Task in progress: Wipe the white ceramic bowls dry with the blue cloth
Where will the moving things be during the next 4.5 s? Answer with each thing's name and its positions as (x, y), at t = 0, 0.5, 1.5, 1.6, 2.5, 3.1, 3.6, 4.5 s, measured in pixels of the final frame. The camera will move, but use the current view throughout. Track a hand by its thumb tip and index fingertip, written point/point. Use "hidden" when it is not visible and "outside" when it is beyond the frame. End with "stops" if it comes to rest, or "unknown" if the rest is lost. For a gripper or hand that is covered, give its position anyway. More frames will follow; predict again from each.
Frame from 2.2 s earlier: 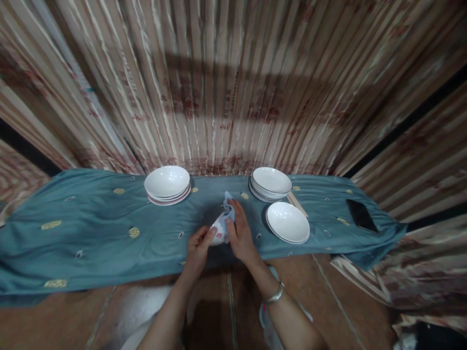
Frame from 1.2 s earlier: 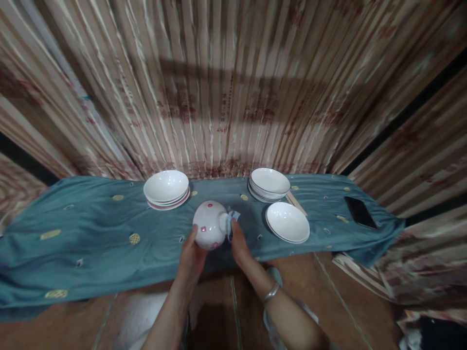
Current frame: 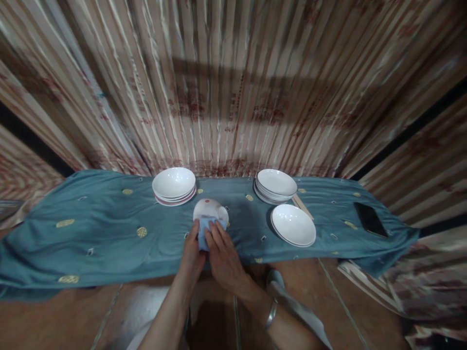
white bowl with red motifs: (210, 216) (218, 215) (225, 223) (226, 223) (208, 221) (210, 221) stops
light blue cloth: (207, 232) (218, 220) (239, 217) (240, 218) (224, 227) (223, 224) (227, 220) (231, 230)
left hand: (200, 219)/(205, 220) (211, 223)/(213, 222) (217, 226)/(219, 229) (217, 226)/(218, 227) (198, 219)/(205, 213) (201, 218)/(206, 214) stops
right hand: (213, 249)/(205, 229) (219, 238)/(217, 216) (242, 214)/(238, 203) (242, 213)/(237, 205) (227, 233)/(227, 217) (228, 239)/(219, 221) (230, 236)/(226, 213) (238, 232)/(228, 222)

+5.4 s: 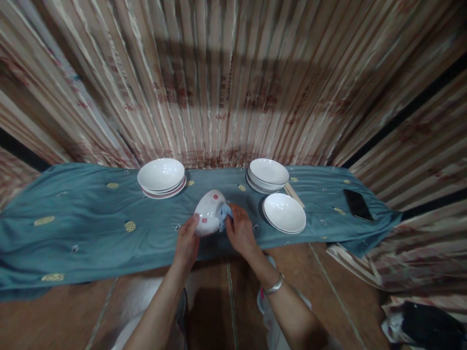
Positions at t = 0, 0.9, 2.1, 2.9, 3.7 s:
white bowl with red motifs: (209, 212) (211, 211) (218, 222) (212, 221) (206, 215)
light blue cloth: (225, 215) hidden (221, 212) (234, 217) (213, 240)
left hand: (200, 214)/(205, 214) (201, 215)/(204, 215) (215, 221)/(217, 222) (201, 215)/(209, 212) (191, 214)/(200, 203)

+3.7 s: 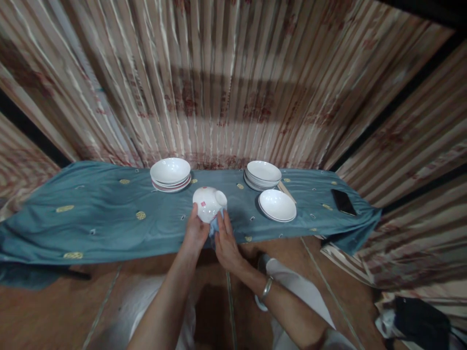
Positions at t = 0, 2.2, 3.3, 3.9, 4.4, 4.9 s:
white bowl with red motifs: (209, 204) (217, 203) (215, 205) (220, 208) stops
light blue cloth: (216, 225) hidden (232, 213) (231, 209) (231, 217) (235, 214)
left hand: (197, 202)/(205, 194) (202, 202)/(208, 196) (211, 203)/(212, 196) (224, 206)/(225, 206) (219, 203)/(221, 205) (223, 204)/(225, 206)

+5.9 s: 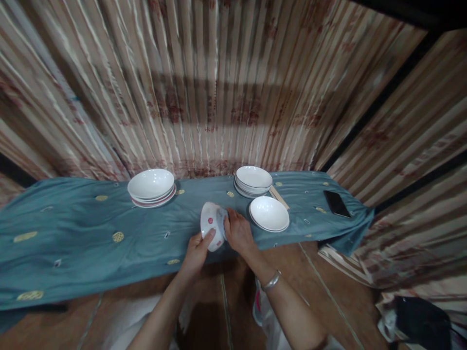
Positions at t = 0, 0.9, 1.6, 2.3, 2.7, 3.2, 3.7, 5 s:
white bowl with red motifs: (213, 226) (208, 226) (199, 228) (193, 226) (201, 225) (201, 230) (200, 229) (200, 224)
light blue cloth: (222, 221) (215, 221) (213, 224) (200, 233) (213, 219) (197, 222) (195, 219) (224, 217)
left hand: (215, 231)/(219, 232) (212, 230)/(216, 227) (197, 223)/(200, 220) (185, 224)/(182, 215) (195, 228)/(195, 213) (193, 229)/(194, 223) (194, 229)/(197, 225) (184, 223)/(188, 223)
right hand: (224, 216)/(223, 212) (218, 221)/(215, 210) (212, 225)/(214, 212) (206, 239)/(204, 220) (216, 225)/(215, 205) (200, 229)/(194, 212) (200, 223)/(197, 208) (225, 213)/(220, 206)

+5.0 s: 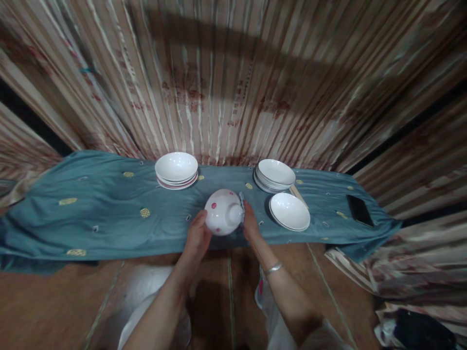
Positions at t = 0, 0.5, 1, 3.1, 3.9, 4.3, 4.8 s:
white bowl with red motifs: (223, 212) (216, 209) (209, 207) (219, 205) (229, 212) (232, 217) (231, 219)
light blue cloth: (242, 207) (234, 211) (217, 220) hidden (251, 202) (248, 204) (247, 202)
left hand: (209, 209)/(211, 209) (202, 204)/(208, 201) (197, 204)/(203, 200) (211, 203)/(211, 203) (231, 227)/(238, 228) (233, 232)/(227, 209) (234, 237)/(207, 211)
right hand: (245, 203)/(238, 196) (235, 210)/(238, 200) (217, 228)/(226, 208) unknown

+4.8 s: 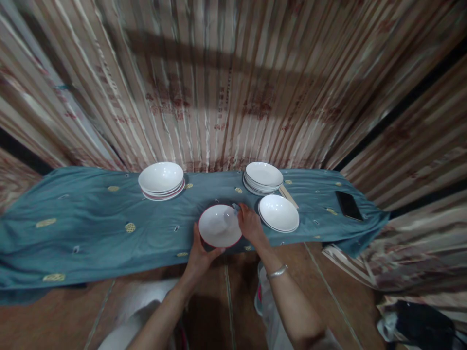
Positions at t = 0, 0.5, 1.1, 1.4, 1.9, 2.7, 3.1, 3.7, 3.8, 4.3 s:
white bowl with red motifs: (220, 227) (220, 226) (223, 226) (222, 226) (221, 226) (249, 210) (279, 208) stops
light blue cloth: (236, 208) (221, 211) (199, 225) (210, 246) (246, 226) (274, 210) (303, 214) (299, 214) (298, 214) (309, 212)
left hand: (223, 246)/(196, 221) (225, 246)/(203, 220) (223, 246)/(204, 223) (223, 245)/(204, 220) (222, 246)/(203, 218) (249, 233)/(230, 200) (277, 227)/(260, 200) (276, 225)/(260, 202) (275, 225)/(260, 201) (275, 227)/(253, 201)
right hand: (241, 211)/(238, 206) (228, 205)/(222, 205) (203, 227)/(194, 224) (215, 243)/(205, 246) (246, 220)/(239, 221) (273, 212)/(268, 206) (302, 212)/(296, 205) (301, 213)/(296, 209) (300, 213)/(295, 210) (310, 210)/(307, 208)

